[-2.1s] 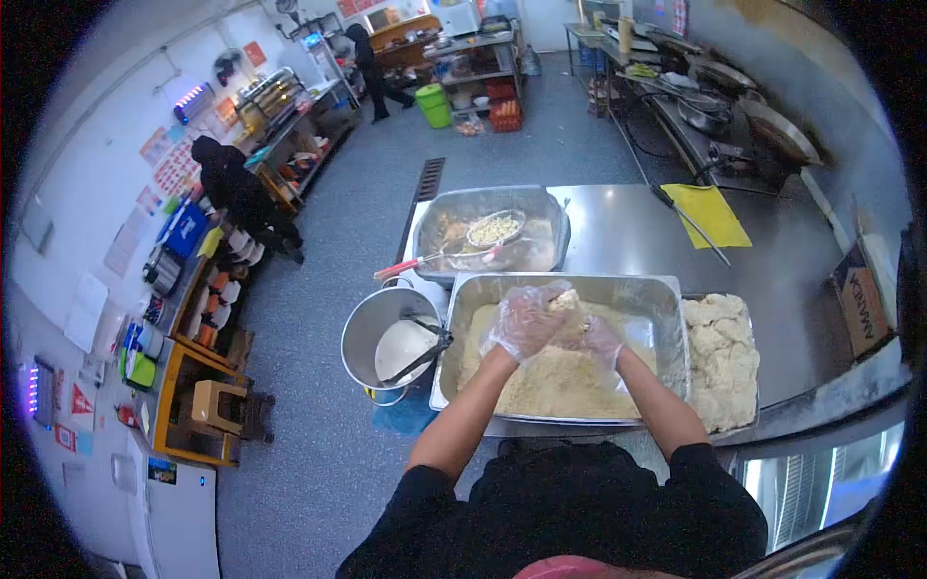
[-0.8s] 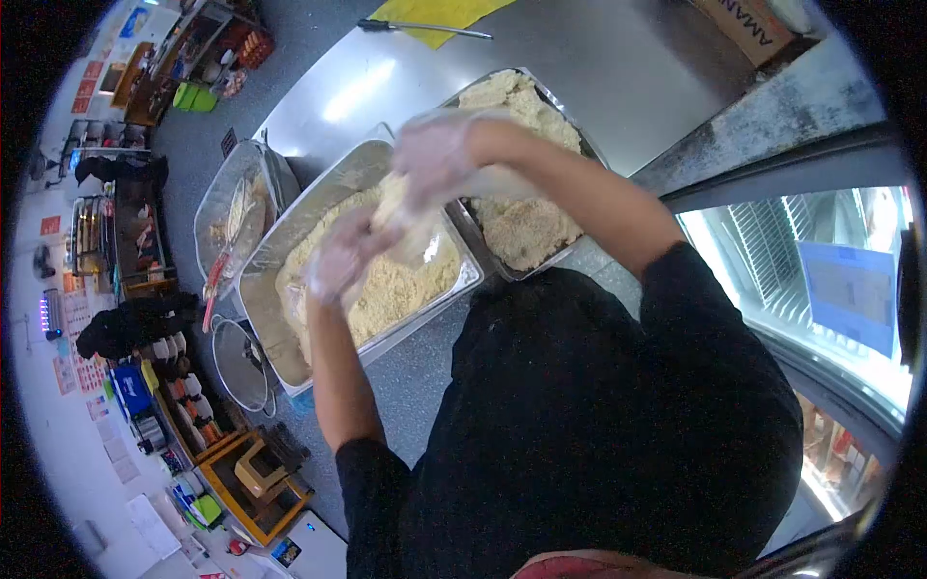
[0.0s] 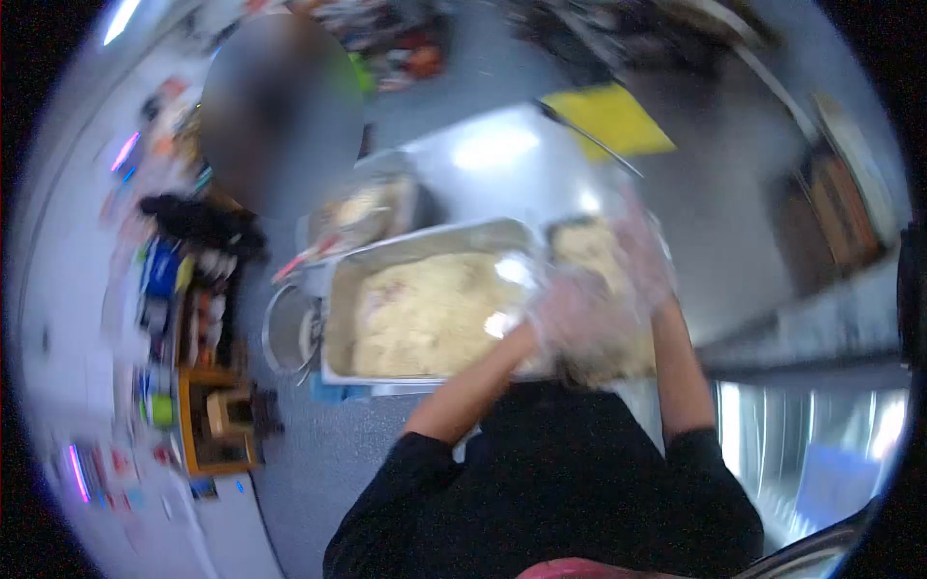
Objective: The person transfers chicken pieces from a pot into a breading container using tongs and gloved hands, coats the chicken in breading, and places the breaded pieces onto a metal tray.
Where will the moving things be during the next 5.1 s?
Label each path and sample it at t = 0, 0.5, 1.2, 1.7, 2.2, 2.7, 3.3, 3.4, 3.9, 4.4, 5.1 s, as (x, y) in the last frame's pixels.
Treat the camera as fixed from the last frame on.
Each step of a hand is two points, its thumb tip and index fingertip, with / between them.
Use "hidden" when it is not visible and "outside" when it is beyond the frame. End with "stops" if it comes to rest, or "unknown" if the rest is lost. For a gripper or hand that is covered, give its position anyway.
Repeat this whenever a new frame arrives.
left hand: (609, 311)/(593, 287) (463, 334)/(462, 322) (373, 339)/(378, 336) (374, 341)/(377, 336) (370, 339)/(372, 333) (365, 335)/(367, 331) (365, 335)/(367, 332) (363, 335)/(365, 333) (367, 337)/(368, 332) (366, 337)/(369, 332) (407, 316)/(416, 293)
right hand: (615, 218)/(621, 189) (420, 241)/(441, 203) (466, 241)/(461, 254) (511, 303)/(513, 309) (423, 307)/(419, 326) (455, 275)/(463, 260) (451, 306)/(449, 285) (454, 286)/(455, 265) (441, 297)/(444, 274) (493, 298)/(505, 307) (401, 307)/(413, 274)

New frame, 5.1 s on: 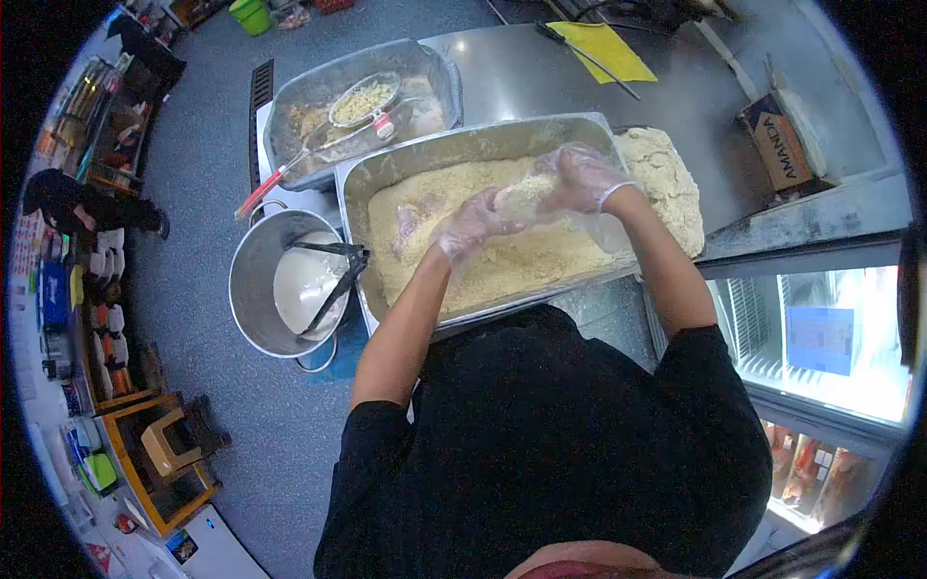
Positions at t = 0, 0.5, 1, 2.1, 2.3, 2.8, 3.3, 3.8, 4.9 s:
breaded chicken piece: (524, 195) (445, 230) (532, 190) (670, 194) (654, 192) (654, 192) hidden hidden hidden
left hand: (520, 218)/(509, 193) (452, 201)/(443, 200) (580, 187)/(549, 159) (713, 196)/(712, 170) (686, 201)/(683, 172) (692, 180)/(682, 145) (424, 287)/(419, 274) (399, 304)/(394, 285) (402, 306)/(396, 290)
right hand: (546, 201)/(548, 163) (555, 210)/(530, 194) (613, 208)/(563, 176) (692, 180)/(694, 160) (682, 184)/(684, 165) (689, 154)/(687, 138) (473, 192)/(466, 170) (481, 217)/(463, 240) (423, 298)/(410, 286)

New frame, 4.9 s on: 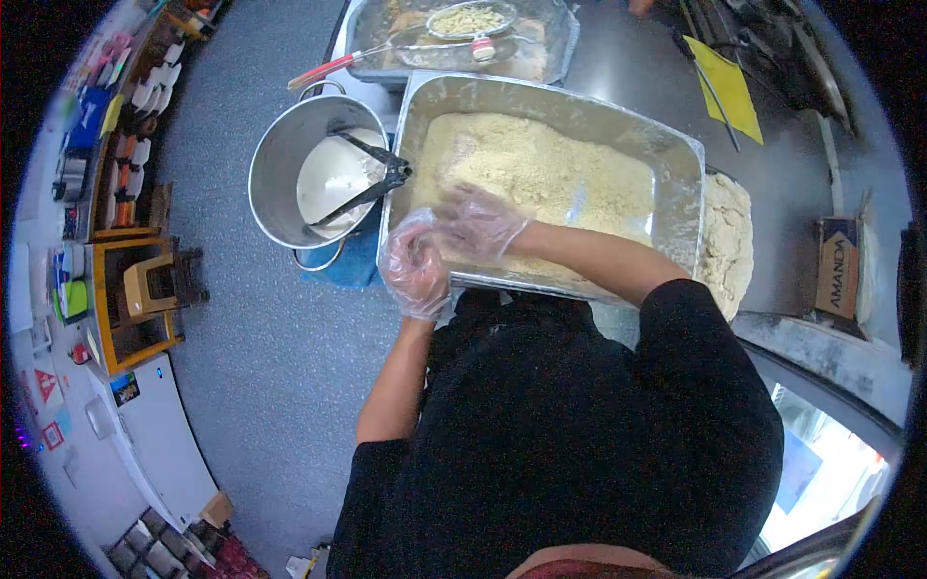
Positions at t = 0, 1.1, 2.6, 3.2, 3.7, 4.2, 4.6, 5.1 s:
breaded chicken piece: hidden hidden hidden hidden (491, 190) (574, 171) (570, 179) (536, 162)
left hand: (424, 240)/(425, 222) (492, 183)/(481, 200) (541, 188)/(536, 146) (494, 151)/(477, 136) (493, 217)/(486, 182) (571, 189)/(564, 148) (568, 194)/(567, 159) (547, 165)/(525, 142)
right hand: (448, 240)/(440, 221) (515, 176)/(491, 191) (623, 169)/(629, 145) (627, 164)/(630, 148) (616, 169)/(619, 153) (571, 205)/(576, 152) (575, 193)/(578, 171) (579, 186)/(577, 159)

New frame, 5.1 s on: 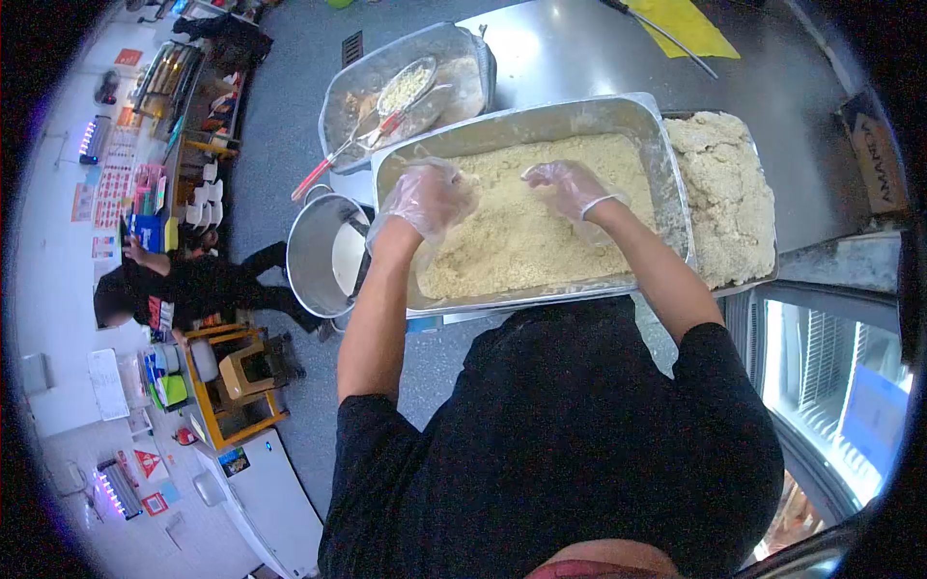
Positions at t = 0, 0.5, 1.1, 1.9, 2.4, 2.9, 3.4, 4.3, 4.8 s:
breaded chicken piece: (463, 195) (473, 168) (665, 172) (754, 198) hidden hidden hidden hidden hidden
left hand: (471, 195)/(450, 183) (442, 171)/(443, 161) (638, 171)/(621, 168) (741, 209)/(727, 181) (764, 207)/(756, 173) (550, 176)/(532, 167) (459, 190)/(448, 196) (558, 194)/(544, 166) (548, 209)/(542, 177)
right hand: (535, 194)/(525, 170) (507, 184)/(501, 173) (691, 185)/(694, 166) (765, 199)/(769, 166) (745, 190)/(752, 162) (721, 186)/(730, 151) (647, 207)/(660, 180) (651, 201)/(664, 176) (650, 198)/(662, 172)

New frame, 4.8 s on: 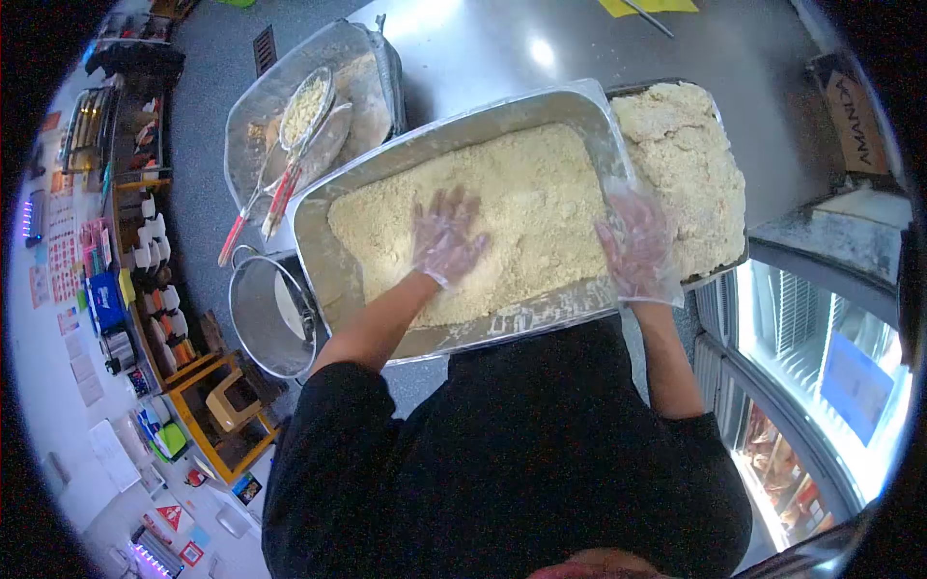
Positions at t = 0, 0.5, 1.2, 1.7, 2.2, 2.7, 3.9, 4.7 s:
breaded chicken piece: hidden hidden (429, 235) (453, 243) (481, 235) hidden (457, 226) (422, 231)
left hand: (484, 230)/(473, 191) (384, 240)/(374, 222) (433, 232)/(409, 229) (474, 263)/(441, 244) (468, 272)/(456, 267) (521, 217)/(504, 174) (466, 236)/(432, 213) (416, 276)/(397, 236)
right hand: (601, 220)/(615, 186) (603, 221)/(619, 190) (603, 222)/(617, 191) (604, 220)/(619, 191) (606, 221)/(618, 193) (610, 218)/(621, 194) (614, 220)/(631, 195) (420, 247)/(419, 221)

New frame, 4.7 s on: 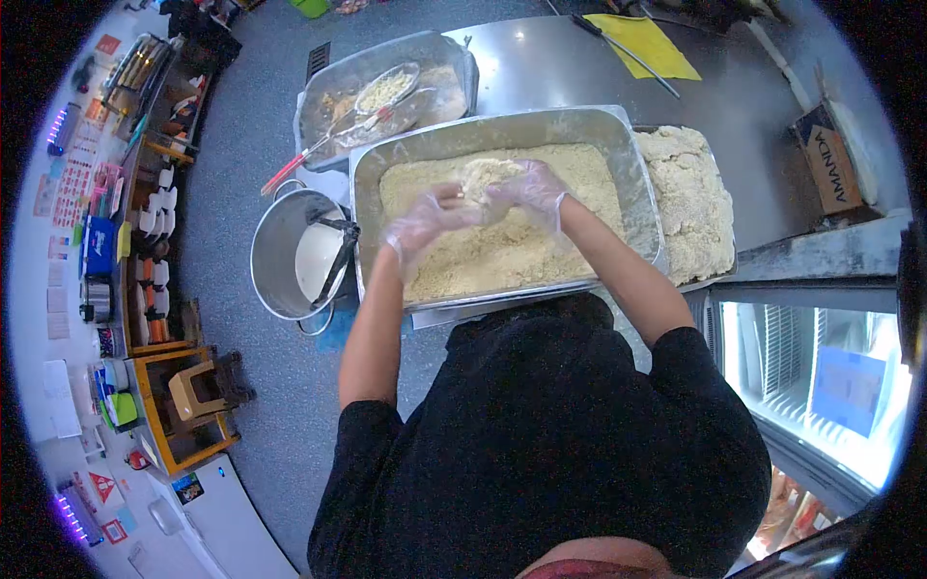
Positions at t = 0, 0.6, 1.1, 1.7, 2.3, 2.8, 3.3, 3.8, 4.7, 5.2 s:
breaded chicken piece: (487, 178) (473, 180) (456, 198) (569, 175) (685, 153) (684, 172) stops
breaded chicken piece: hidden hidden hidden hidden hidden hidden hidden hidden (512, 168) (503, 191)
left hand: (476, 209)/(460, 184) (466, 190)/(442, 174) (463, 195)/(446, 167) (535, 164)/(529, 156) (690, 166)/(677, 153) (720, 192)/(709, 153) (511, 165)/(491, 182) (577, 194)/(563, 199) (513, 185)/(499, 152) (480, 202)/(472, 188)
right hand: (487, 183)/(485, 171) (534, 171)/(542, 150) (522, 222)/(507, 168) (614, 181)/(591, 160) (709, 161)/(705, 151) (706, 170)/(698, 158) (683, 171)/(675, 151) (580, 180)/(585, 183) (515, 190)/(505, 166) (509, 192)/(504, 179)

